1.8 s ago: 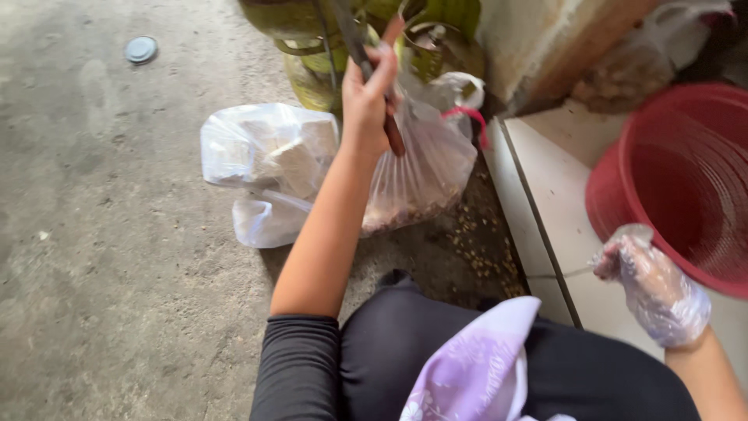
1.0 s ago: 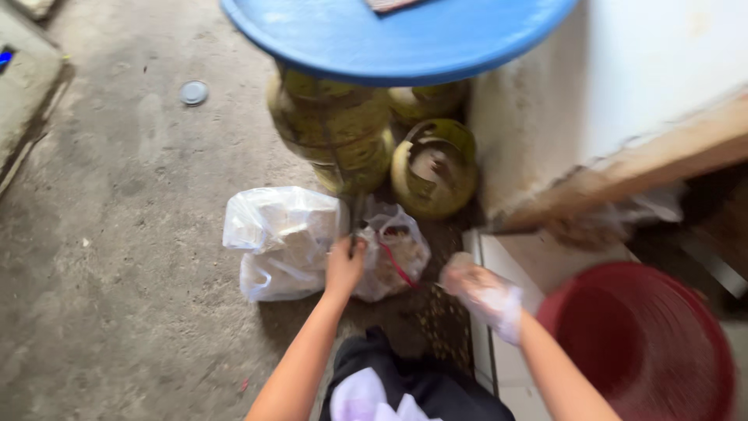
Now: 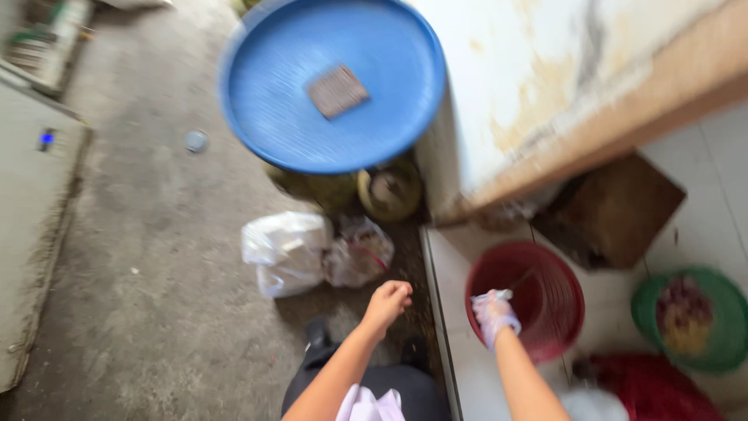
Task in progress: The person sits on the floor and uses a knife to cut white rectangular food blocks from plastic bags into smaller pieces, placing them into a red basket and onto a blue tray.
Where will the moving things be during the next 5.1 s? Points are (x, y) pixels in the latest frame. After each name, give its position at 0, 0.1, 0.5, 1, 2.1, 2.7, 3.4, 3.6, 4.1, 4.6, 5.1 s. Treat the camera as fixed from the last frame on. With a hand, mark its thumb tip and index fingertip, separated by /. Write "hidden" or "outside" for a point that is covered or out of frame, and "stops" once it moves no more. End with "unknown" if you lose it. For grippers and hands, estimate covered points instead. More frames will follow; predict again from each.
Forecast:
left hand: (405, 289)/(411, 290) (389, 288)/(395, 287) (208, 320)/(201, 296) outside outside outside outside outside outside outside outside
right hand: (470, 316)/(476, 308) (437, 269)/(425, 270) (224, 197)/(204, 189) (40, 105)/(30, 108) outside outside outside outside outside outside outside

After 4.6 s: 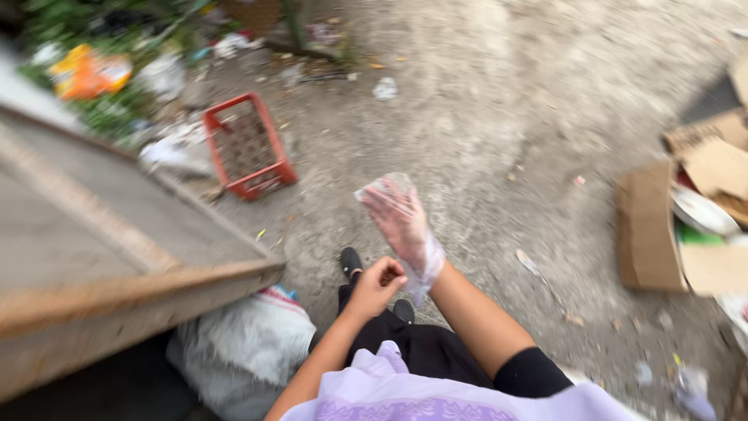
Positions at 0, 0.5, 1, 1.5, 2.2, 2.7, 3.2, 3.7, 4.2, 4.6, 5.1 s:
left hand: (405, 280)/(400, 275) (361, 200)/(360, 193) (320, 112)/(321, 114) (267, 5)/(264, 2) outside outside unknown
right hand: (413, 186)/(380, 179) (404, 126)/(380, 115) (388, 58)/(361, 58) outside outside outside outside outside outside outside outside

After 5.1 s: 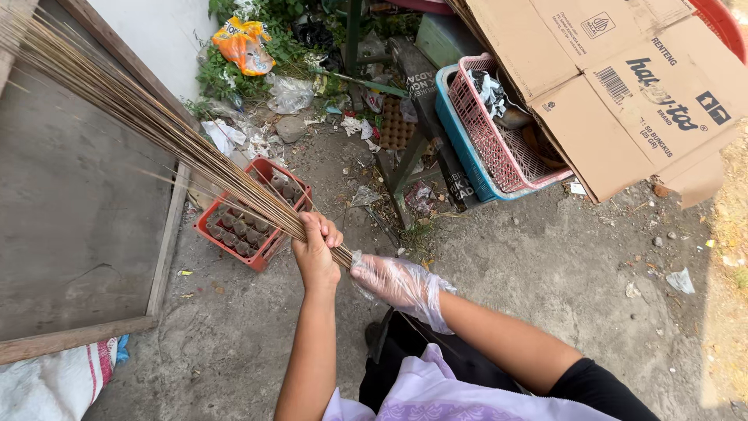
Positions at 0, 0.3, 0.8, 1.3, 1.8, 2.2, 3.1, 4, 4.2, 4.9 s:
stick broom: (222, 173) (233, 203) (258, 201) (560, 66) (522, 72) (525, 82) hidden hidden hidden hidden
left hand: (303, 214)/(317, 229) (322, 225)/(316, 225) (353, 230)/(360, 229) (405, 255)/(409, 250) (404, 290)/(409, 284) (430, 269)/(429, 266) outside outside outside outside
right hand: (353, 273)/(358, 279) (360, 276)/(367, 276) (390, 275)/(394, 268) (546, 119)/(547, 122) (513, 131)/(514, 140) (545, 127)/(549, 118) outside outside outside outside

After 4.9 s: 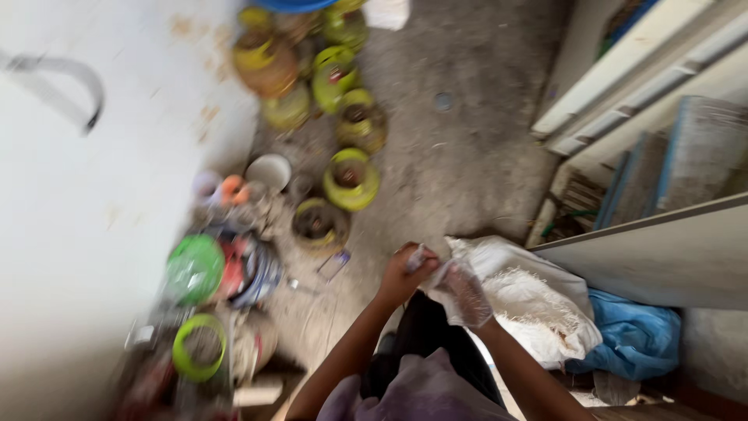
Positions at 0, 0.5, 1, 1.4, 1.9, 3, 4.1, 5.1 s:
left hand: (434, 263)/(432, 256) (475, 62)/(469, 58) outside outside outside outside outside outside
right hand: (440, 270)/(435, 267) (471, 108)/(461, 110) outside outside outside outside outside outside

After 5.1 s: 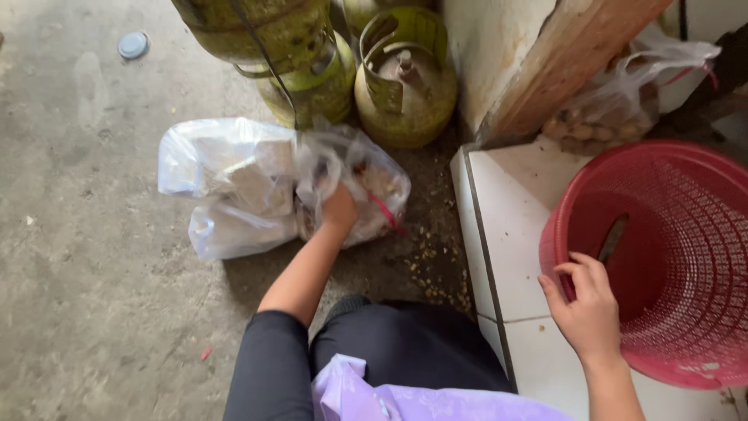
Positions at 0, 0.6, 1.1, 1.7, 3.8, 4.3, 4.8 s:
red plastic basket: (660, 263) (638, 265) (641, 281) (589, 304) hidden hidden (454, 161)
wooden-handled knife: (609, 246) (609, 246) (609, 246) (550, 302) outside outside outside
plastic bag of scraps with red tie: (354, 185) (359, 195) (352, 198) (331, 206) stops
left hand: (354, 198)/(338, 177) (374, 225)/(355, 215) (375, 230)/(353, 209) (491, 266)/(479, 267) unknown
right hand: (543, 280)/(561, 271) (544, 301)/(561, 283) (532, 332)/(549, 313) (542, 302)/(558, 290) outside outside outside

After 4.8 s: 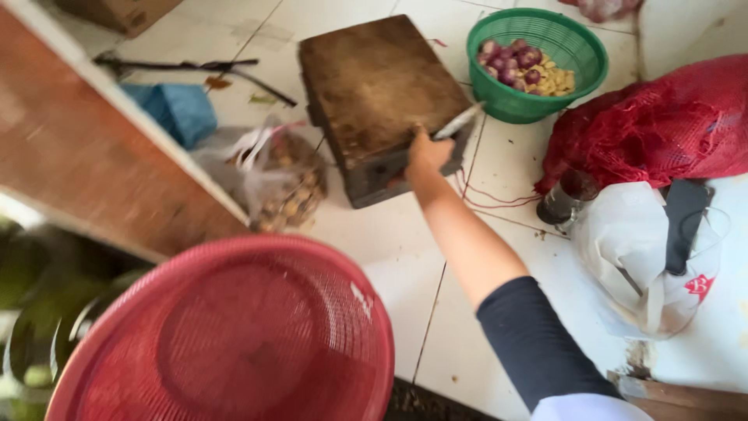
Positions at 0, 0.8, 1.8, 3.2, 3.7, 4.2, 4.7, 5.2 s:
red plastic basket: (228, 339) outside outside outside outside outside outside outside
wooden-handled knife: (437, 140) (549, 272) (566, 400) outside (389, 392) (377, 366) (376, 378) (371, 382)
small wooden stool: (386, 103) (453, 232) (455, 293) stops
left hand: (243, 403)/(229, 394) outside outside outside outside outside outside outside
right hand: (416, 126)/(442, 137) (510, 263)/(513, 260) outside/(508, 364) outside/(373, 413) (369, 403)/(366, 379) (378, 399)/(387, 369) (387, 409)/(378, 362) (381, 411)/(373, 367)

